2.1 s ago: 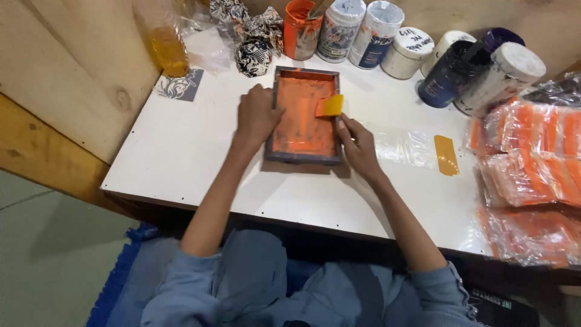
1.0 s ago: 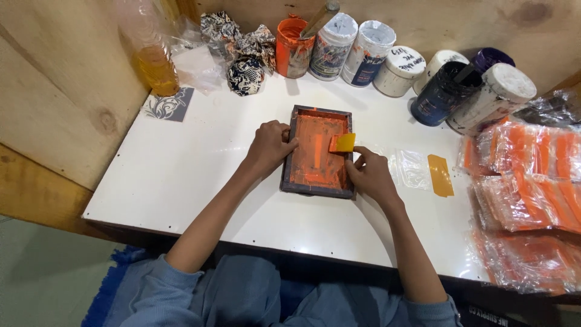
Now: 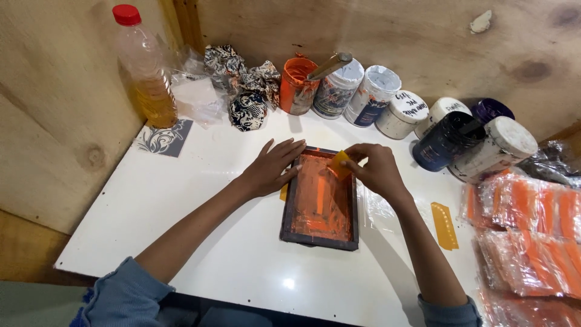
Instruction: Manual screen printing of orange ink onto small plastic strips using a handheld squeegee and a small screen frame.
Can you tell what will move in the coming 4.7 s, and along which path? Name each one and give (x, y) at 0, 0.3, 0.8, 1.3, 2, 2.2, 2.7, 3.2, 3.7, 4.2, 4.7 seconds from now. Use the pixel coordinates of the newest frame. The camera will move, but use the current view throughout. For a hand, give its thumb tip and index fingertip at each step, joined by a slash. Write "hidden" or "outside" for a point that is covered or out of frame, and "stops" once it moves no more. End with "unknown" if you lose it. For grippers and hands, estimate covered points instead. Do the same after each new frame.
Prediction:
small yellow squeegee: (339, 163) (330, 146) (316, 146) (307, 155) (298, 177) (296, 185) (291, 203) (301, 221) (294, 151) (290, 155) (288, 185)
right hand: (348, 164)/(345, 155) (337, 153)/(331, 146) (329, 156)/(327, 149) (325, 162)/(322, 160) (328, 186)/(320, 181) (329, 193)/(319, 188) (331, 213)/(319, 207) (340, 237)/(325, 226) (323, 163)/(320, 157) (312, 165)/(310, 164) (321, 197)/(308, 195)

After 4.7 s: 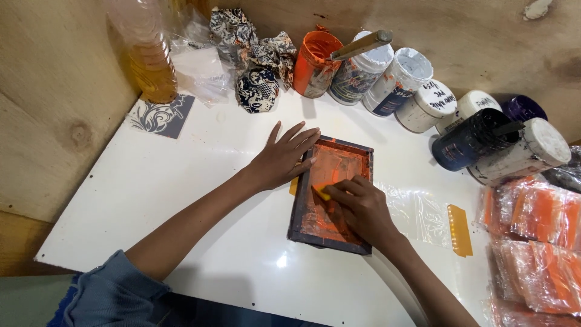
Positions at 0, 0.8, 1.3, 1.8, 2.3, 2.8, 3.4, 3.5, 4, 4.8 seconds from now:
small yellow squeegee: (323, 193) (341, 152) (334, 176) (336, 219) (323, 214) (333, 218) (333, 201) (336, 181) (334, 178) (355, 219)
right hand: (337, 192)/(323, 189) (345, 155)/(342, 150) (342, 178)/(336, 174) (350, 229)/(340, 217) (342, 211)/(329, 212) (344, 223)/(339, 225) (347, 199)/(338, 197) (348, 179)/(339, 179) (344, 177)/(335, 175) (354, 221)/(356, 208)

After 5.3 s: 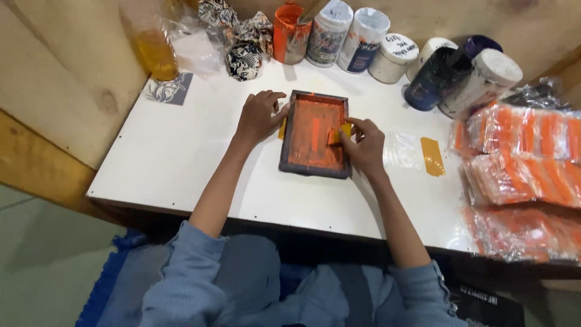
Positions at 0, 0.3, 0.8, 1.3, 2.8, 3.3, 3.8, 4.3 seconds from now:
small dark screen printing frame with orange ink: (316, 134) (316, 134) (311, 128) (310, 127) (261, 86) (279, 69) (293, 71) (288, 67)
left hand: (290, 104)/(285, 98) (291, 121)/(282, 110) (291, 119)/(282, 104) (289, 120)/(284, 111) (228, 80)/(219, 64) (250, 54)/(243, 34) (263, 56)/(261, 35) (259, 52)/(255, 31)
right hand: (341, 132)/(347, 119) (360, 125)/(353, 117) (344, 132)/(342, 117) (339, 133)/(341, 116) (305, 142)/(294, 124) (335, 122)/(323, 113) (347, 116)/(334, 99) (312, 140)/(294, 127)

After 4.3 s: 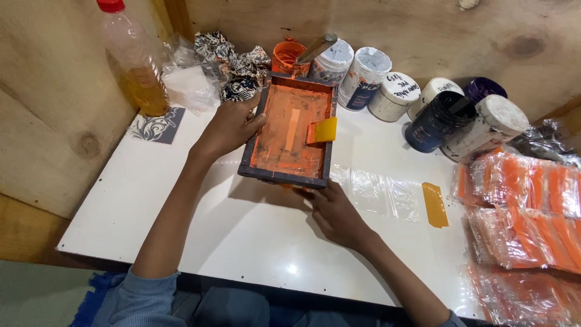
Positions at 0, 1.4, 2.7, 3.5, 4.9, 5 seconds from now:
small dark screen printing frame with orange ink: (291, 130) (327, 184) stops
small yellow squeegee: (322, 131) (350, 183) (332, 136) (331, 157) (329, 135) (327, 136)
left hand: (262, 117)/(258, 94) (304, 170)/(297, 154) (309, 147)/(312, 129) (308, 151)/(310, 133) stops
right hand: (314, 207)/(296, 194) (361, 178)/(362, 160) (337, 143)/(335, 138) (338, 162)/(334, 160) (331, 140)/(331, 136) (330, 141)/(330, 138)

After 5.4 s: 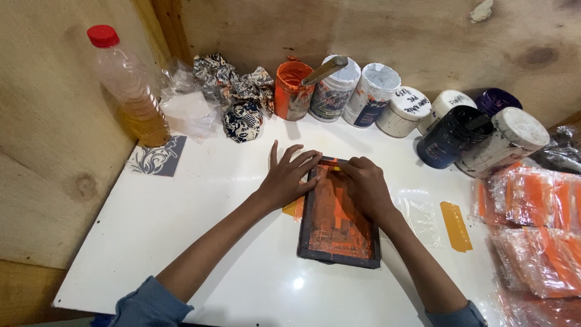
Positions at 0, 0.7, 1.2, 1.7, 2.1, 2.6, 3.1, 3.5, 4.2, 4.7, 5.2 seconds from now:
small yellow squeegee: (336, 168) (333, 188) (334, 215) (342, 229) (354, 178) (349, 173) (349, 171) (345, 173) (333, 222) (344, 176) (339, 167)
right hand: (339, 171)/(338, 168) (344, 188)/(337, 186) (347, 215)/(337, 213) (358, 237)/(348, 226) (356, 180)/(350, 168) (357, 178)/(355, 171) (356, 175)/(353, 171) (351, 181)/(348, 178) (346, 236)/(338, 222) (357, 183)/(349, 178) (347, 169)/(344, 169)

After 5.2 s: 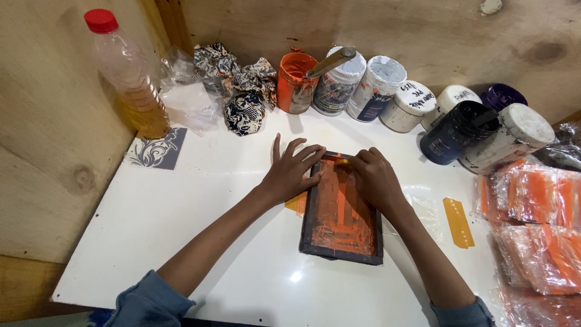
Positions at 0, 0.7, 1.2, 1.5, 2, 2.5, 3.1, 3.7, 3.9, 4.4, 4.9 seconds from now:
small yellow squeegee: (343, 162) (339, 195) (343, 234) (361, 186) (366, 167) (363, 171) (358, 164) (342, 164) (354, 163) (347, 161) (340, 191)
right hand: (352, 163)/(348, 164) (350, 195)/(343, 195) (357, 243)/(349, 232) (379, 187)/(367, 180) (365, 165)/(362, 157) (368, 164)/(370, 159) (359, 161)/(356, 154) (347, 158)/(345, 149) (360, 158)/(356, 147) (352, 164)/(349, 161) (351, 192)/(342, 191)

